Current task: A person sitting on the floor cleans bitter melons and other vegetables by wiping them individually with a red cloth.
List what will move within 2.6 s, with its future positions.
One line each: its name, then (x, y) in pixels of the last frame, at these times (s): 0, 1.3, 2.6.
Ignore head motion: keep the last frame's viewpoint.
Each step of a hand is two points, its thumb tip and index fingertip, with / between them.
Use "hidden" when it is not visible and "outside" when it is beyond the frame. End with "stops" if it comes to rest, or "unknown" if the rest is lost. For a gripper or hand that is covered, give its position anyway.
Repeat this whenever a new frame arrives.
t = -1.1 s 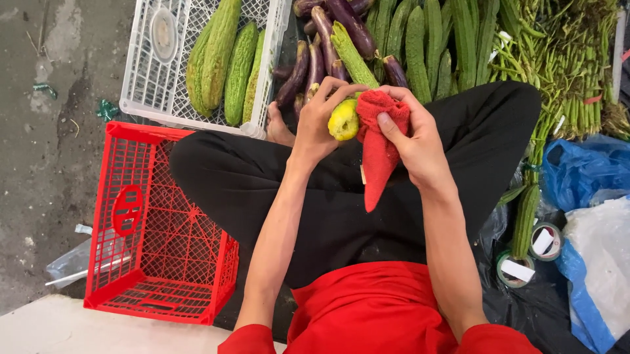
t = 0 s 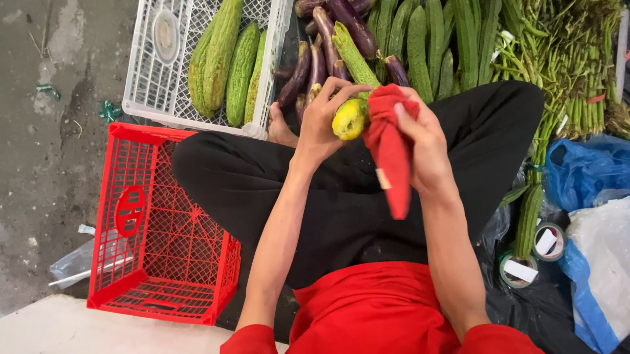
yellow-green bitter melon: (350, 118) (354, 119) (337, 105)
red cloth: (390, 144) (406, 136) (360, 124)
left hand: (357, 122)/(374, 89) (360, 119)/(376, 92) (348, 114)/(356, 86)
right hand: (397, 106)/(386, 89) (419, 135)/(415, 98) (370, 100)/(375, 84)

